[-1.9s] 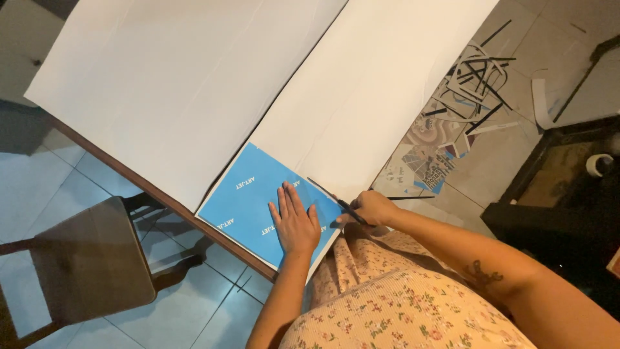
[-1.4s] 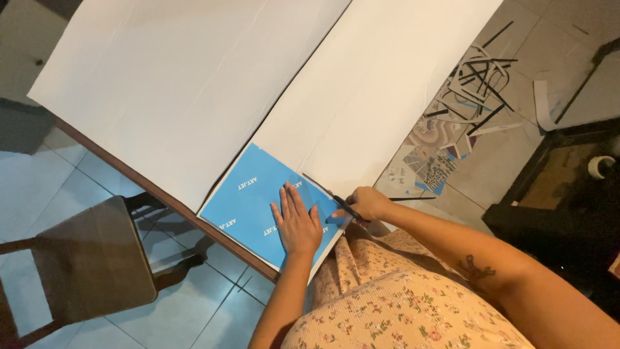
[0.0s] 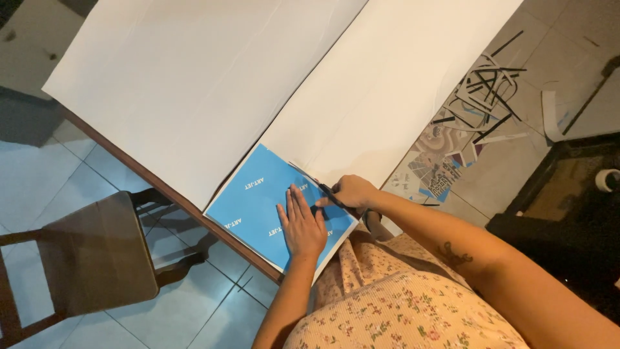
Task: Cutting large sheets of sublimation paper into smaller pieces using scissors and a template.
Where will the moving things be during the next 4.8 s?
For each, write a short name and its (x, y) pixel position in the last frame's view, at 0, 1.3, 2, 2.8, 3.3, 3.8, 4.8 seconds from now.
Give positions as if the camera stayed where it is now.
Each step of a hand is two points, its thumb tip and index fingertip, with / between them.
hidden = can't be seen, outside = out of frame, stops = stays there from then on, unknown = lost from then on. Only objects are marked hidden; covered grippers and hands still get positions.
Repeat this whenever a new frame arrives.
black-handled scissors: (325, 188) (311, 180) (296, 170) (287, 162) (288, 162) (318, 184) (320, 191)
blue Art-Jet sheet: (277, 210) (277, 210) (277, 210) (277, 210) (277, 210) (277, 210) (275, 226)
left hand: (318, 210)/(297, 190) (320, 210)/(296, 191) (320, 211)/(291, 195) (320, 211)/(291, 195) (319, 212)/(292, 194) (287, 224)/(266, 214) (253, 257)/(253, 275)
right hand: (322, 201)/(335, 204) (313, 190)/(324, 197) (293, 182)/(306, 184) (285, 174)/(295, 174) (293, 172)/(301, 172) (335, 200)/(332, 187) (337, 203)/(334, 193)

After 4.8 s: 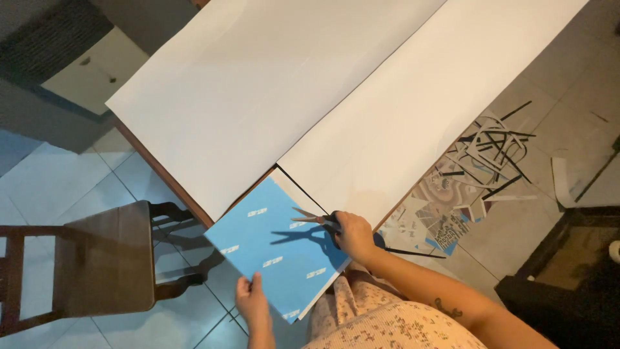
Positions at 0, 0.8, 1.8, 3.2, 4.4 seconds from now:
black-handled scissors: (325, 220) (326, 214) (383, 138) (371, 144) (446, 179)
blue Art-Jet sheet: (278, 248) (231, 265) hidden hidden hidden
small white paper rectangle: (295, 192) (288, 242) (343, 176) (347, 173) (342, 168)
left hand: (253, 275)/(250, 293) (265, 285)/(259, 279) (315, 205)/(308, 207) (315, 204)/(318, 208) (382, 177)/(361, 160)
right hand: (340, 233)/(337, 223) (342, 230)/(340, 225) (392, 156)/(392, 152) (379, 158)/(378, 147) (448, 198)/(458, 198)

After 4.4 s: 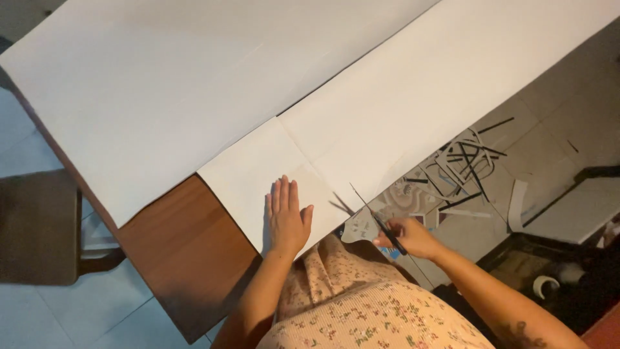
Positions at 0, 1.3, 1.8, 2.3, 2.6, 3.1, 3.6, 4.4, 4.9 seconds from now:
black-handled scissors: (378, 219) (365, 235) (362, 235) (358, 230) (349, 220) (347, 214) (343, 208) (335, 196) (330, 189)
left hand: (311, 206)/(292, 183) (320, 204)/(307, 179) (318, 204)/(306, 179) stops
right hand: (373, 241)/(385, 240) (359, 257)/(377, 261) (360, 256)/(373, 263) (356, 247)/(368, 256) (341, 238)/(359, 249) (338, 229)/(352, 241) (334, 225)/(349, 235) (333, 214)/(336, 220) (327, 207)/(330, 211)

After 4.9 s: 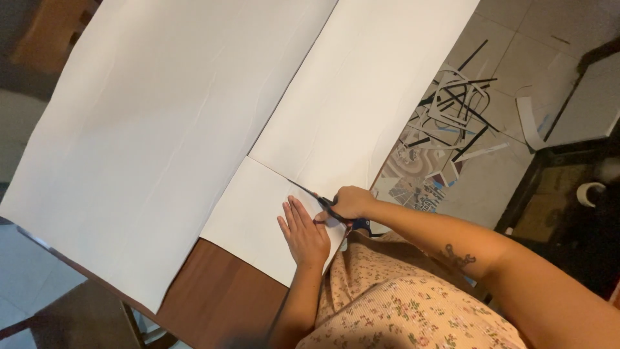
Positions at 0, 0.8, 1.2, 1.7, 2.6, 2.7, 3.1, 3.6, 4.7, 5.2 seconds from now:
black-handled scissors: (323, 201) (312, 195) (307, 192) (295, 186) (282, 180) (283, 180) (277, 175) (271, 170) (288, 210) (288, 230)
small white paper rectangle: (272, 220) (272, 220) (272, 220) (272, 220) (272, 220) (272, 220) (272, 220) (272, 220) (267, 233) (264, 244)
left hand: (318, 220)/(295, 201) (319, 220)/(295, 202) (320, 220)/(295, 203) (321, 220)/(297, 205) (320, 218)/(298, 205) (320, 218)/(298, 204) (320, 218)/(297, 203) (321, 217)/(297, 201) (249, 274)/(239, 271) (256, 276)/(246, 277)
right hand: (326, 219)/(333, 220) (318, 209)/(325, 215) (312, 206)/(319, 213) (299, 200)/(310, 208) (285, 193)/(298, 201) (286, 191)/(297, 198) (280, 189)/(291, 193) (272, 184)/(285, 187) (309, 216)/(305, 198) (307, 231)/(299, 221)

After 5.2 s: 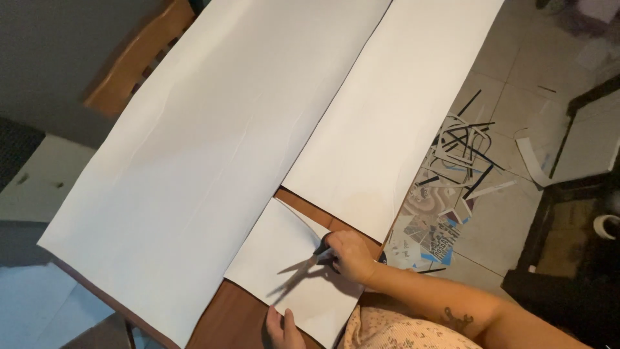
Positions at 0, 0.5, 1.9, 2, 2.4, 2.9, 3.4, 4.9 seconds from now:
black-handled scissors: (317, 257) (356, 213) (373, 145) (373, 145) (372, 148) (369, 152) (425, 145) (432, 177)
small white paper rectangle: (294, 271) (303, 249) (346, 179) (346, 180) (347, 180) (348, 181) (348, 171) (348, 171)
left hand: (284, 307)/(271, 309) (293, 275)/(290, 274) (339, 222)/(332, 225) (339, 222)/(331, 225) (328, 222)/(322, 224) (330, 220)/(326, 223) (380, 189)/(359, 176) (376, 178)/(356, 163)
right hand: (335, 257)/(328, 247) (342, 221)/(348, 210) (380, 157)/(380, 147) (381, 157)/(380, 147) (386, 160)/(382, 147) (383, 162)/(379, 149) (426, 166)/(429, 159) (439, 195)/(453, 198)

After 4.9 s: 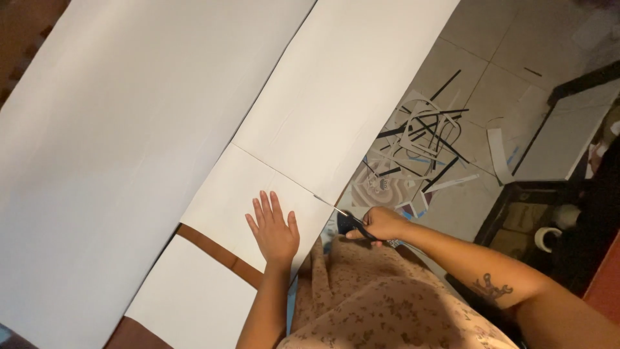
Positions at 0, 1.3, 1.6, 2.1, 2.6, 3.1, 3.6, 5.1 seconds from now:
black-handled scissors: (349, 217) (332, 208) (328, 206) (321, 203) (314, 198) (304, 192) (294, 186) (269, 172)
right hand: (353, 239)/(368, 242) (327, 226)/(346, 230) (322, 226)/(341, 227) (315, 223)/(334, 223) (310, 219)/(326, 220) (303, 212)/(318, 213) (295, 205)/(309, 206) (274, 186)/(281, 192)

